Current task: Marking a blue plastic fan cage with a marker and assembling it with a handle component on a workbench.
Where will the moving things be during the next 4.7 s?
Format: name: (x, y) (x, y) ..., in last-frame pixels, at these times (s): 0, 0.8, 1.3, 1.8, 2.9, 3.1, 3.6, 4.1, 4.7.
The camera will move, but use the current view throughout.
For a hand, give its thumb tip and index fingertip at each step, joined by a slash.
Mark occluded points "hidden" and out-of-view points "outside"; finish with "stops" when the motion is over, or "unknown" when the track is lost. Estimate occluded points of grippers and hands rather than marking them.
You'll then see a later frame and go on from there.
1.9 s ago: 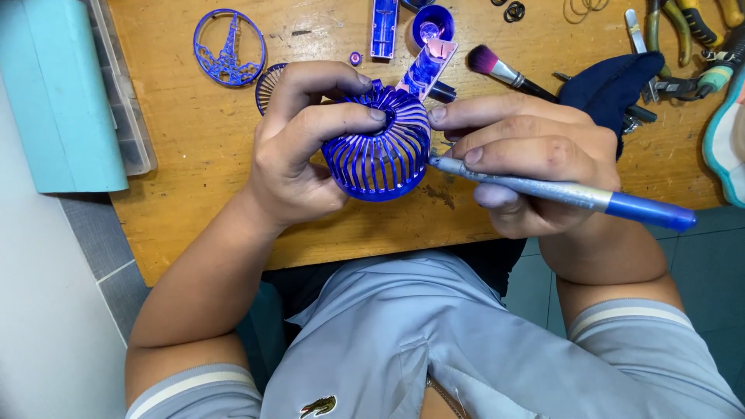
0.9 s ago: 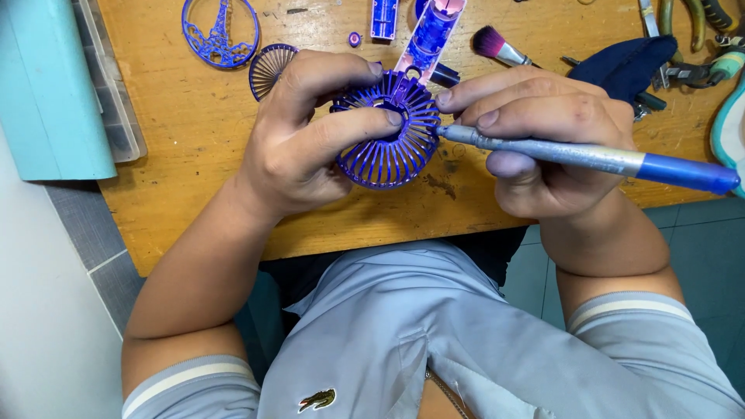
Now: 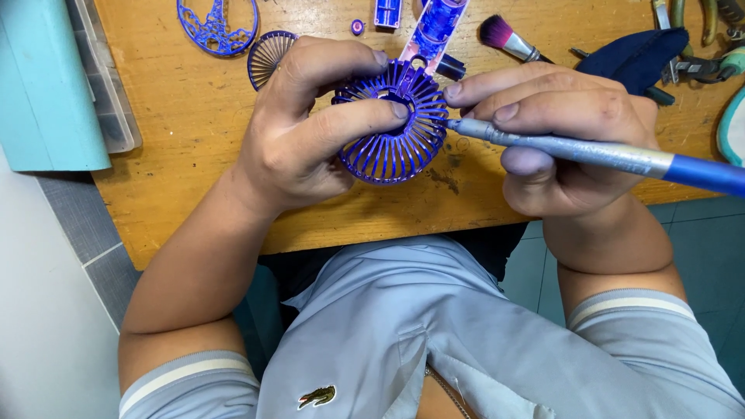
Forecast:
blue fan cage with pale pink handle: (390, 123) (394, 126) (393, 125) (392, 123) (390, 118) (391, 116) (390, 114) (390, 110) (390, 107)
silver and blue marker: (603, 155) (588, 153) (585, 146) (585, 140) (571, 153) (565, 161) (568, 138) (559, 169) (561, 156)
left hand: (396, 130)/(397, 112) (388, 129)/(408, 117) (385, 123)/(409, 116) (383, 123)/(410, 114) (370, 114)/(406, 107) (370, 114)/(406, 107) (373, 106)/(403, 106) (377, 106)/(407, 102) (375, 106)/(406, 97)
right hand: (513, 155)/(511, 118) (504, 156)/(499, 121) (508, 152)/(503, 121) (518, 149)/(511, 118) (508, 160)/(499, 126) (493, 160)/(489, 127) (523, 145)/(513, 109) (486, 166)/(487, 129) (498, 157)/(489, 126)

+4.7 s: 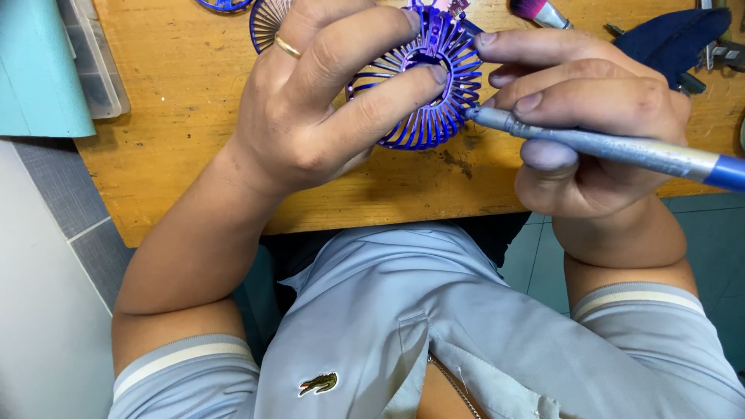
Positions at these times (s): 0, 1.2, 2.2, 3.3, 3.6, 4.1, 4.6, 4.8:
blue fan cage with pale pink handle: (417, 81) (418, 81) (418, 80) (419, 77) (418, 77) (420, 79) (417, 97) (415, 102)
silver and blue marker: (617, 147) (604, 178) (620, 106) (604, 166) (603, 170) (609, 155) (646, 120) (644, 127)
left hand: (401, 79)/(436, 70) (414, 77)/(438, 69) (412, 78)/(437, 71) (417, 73)/(439, 67) (419, 70)/(439, 67) (419, 72)/(439, 69) (429, 106)/(426, 78) (434, 115)/(420, 77)
right hand: (544, 144)/(530, 108) (521, 161)/(524, 121) (554, 115)/(546, 84) (519, 153)/(518, 115) (520, 150)/(519, 113) (527, 143)/(517, 118) (608, 132)/(598, 86) (610, 139)/(590, 92)

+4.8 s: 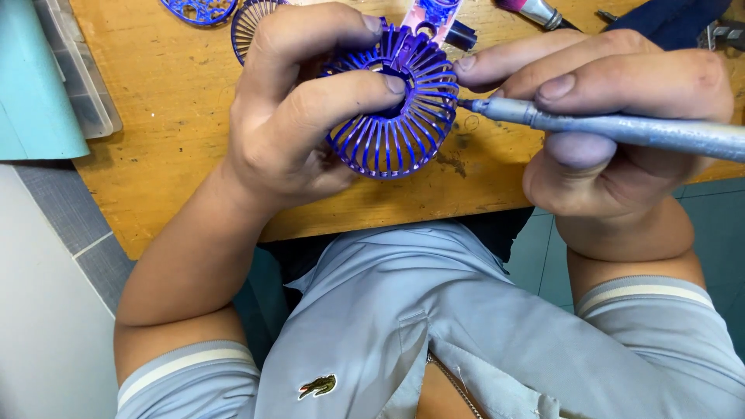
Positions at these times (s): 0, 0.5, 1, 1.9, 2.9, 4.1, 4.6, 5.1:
blue fan cage with pale pink handle: (390, 107) (391, 109) (389, 107) (385, 106) (384, 93) (387, 104) (392, 107) (402, 124)
silver and blue marker: (619, 126) (616, 139) (620, 135) (628, 153) (614, 145) (574, 200) (562, 197) (568, 134)
left hand: (412, 119)/(392, 83) (407, 121)/(393, 81) (405, 122)/(391, 76) (406, 120)/(384, 70) (411, 107)/(380, 49) (413, 129)/(387, 63) (417, 129)/(397, 72) (420, 130)/(416, 95)
right hand: (582, 141)/(564, 90) (551, 148)/(537, 104) (545, 139)/(532, 100) (544, 153)/(533, 111) (639, 174)/(594, 113) (504, 186)/(522, 157) (496, 195)/(507, 153) (524, 148)/(522, 107)

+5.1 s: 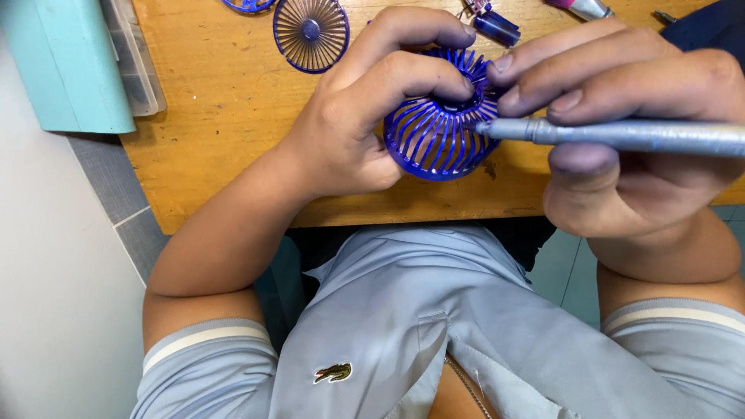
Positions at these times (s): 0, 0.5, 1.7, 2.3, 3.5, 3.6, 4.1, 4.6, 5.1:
blue fan cage with pale pink handle: (445, 116) (447, 105) (446, 96) (439, 88) (428, 78) (428, 79) (425, 75) (453, 77) (425, 47)
silver and blue marker: (629, 134) (613, 175) (614, 172) (605, 232) (603, 219) (602, 226) (647, 152) (688, 82) (688, 89)
left hand: (462, 124)/(462, 88) (450, 106)/(468, 83) (453, 104)/(466, 79) (456, 109)/(434, 58) (446, 96)/(435, 60) (428, 82)/(433, 57) (435, 90)/(410, 37) (410, 63)/outside (413, 113)/(369, 28)
right hand: (578, 146)/(578, 103) (539, 180)/(556, 150) (557, 173)/(568, 151) (494, 213)/(522, 166) (503, 194)/(518, 160) (508, 197)/(526, 161) (608, 159)/(604, 109) (677, 96)/(658, 47) (668, 84)/(662, 49)

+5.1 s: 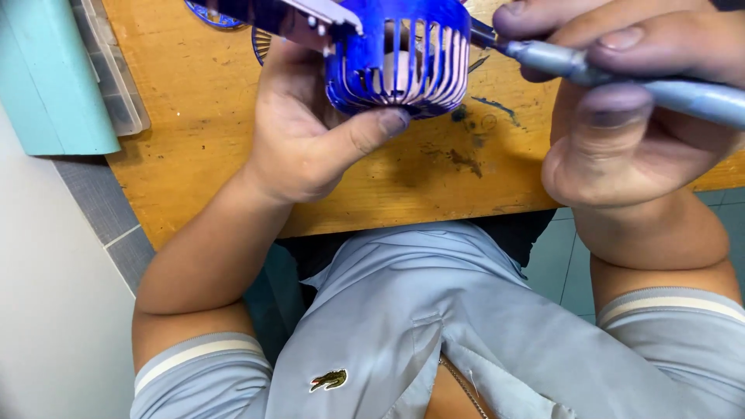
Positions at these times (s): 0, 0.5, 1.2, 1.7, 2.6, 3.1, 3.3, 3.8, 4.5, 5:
blue fan cage with pale pink handle: (398, 56) (379, 61) (389, 67) (391, 66) (399, 75) (399, 81) (400, 83) (403, 84) stops
silver and blue marker: (646, 87) (636, 113) (631, 141) (615, 165) (629, 159) (678, 149) (678, 146) (672, 164) (659, 142) (670, 129)
left hand: (392, 120)/(341, 40) (371, 128)/(323, 1) (383, 125)/(348, 10) (383, 121)/(351, 11) (392, 126)/(358, 17) (392, 130)/(363, 19) (396, 135)/(366, 18) (393, 135)/(369, 17) (399, 135)/(374, 17) (399, 131)/(370, 15)
right hand: (625, 84)/(621, 50) (592, 123)/(582, 80) (577, 146)/(574, 104) (536, 168)/(541, 126) (553, 156)/(554, 120) (557, 143)/(571, 98) (563, 143)/(560, 101) (555, 144)/(566, 104) (560, 132)/(568, 86) (569, 128)/(586, 82)

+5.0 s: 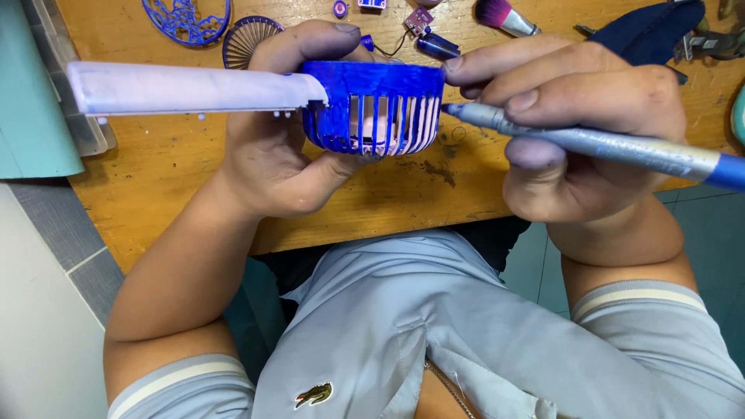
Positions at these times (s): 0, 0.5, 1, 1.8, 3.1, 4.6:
blue fan cage with pale pink handle: (372, 108) (369, 105) (365, 92) (365, 86) (372, 82) (380, 97)
silver and blue marker: (605, 144) (609, 147) (604, 151) (594, 175) (591, 167) (595, 165)
left hand: (368, 148)/(336, 40) (366, 144)/(334, 34) (370, 135)/(323, 27) (369, 134)/(321, 34) (379, 129)/(331, 29) (384, 145)/(337, 54)
right hand: (521, 144)/(534, 102) (515, 156)/(511, 117) (520, 153)/(517, 112) (510, 164)/(516, 128) (516, 163)/(510, 126) (529, 161)/(545, 118)

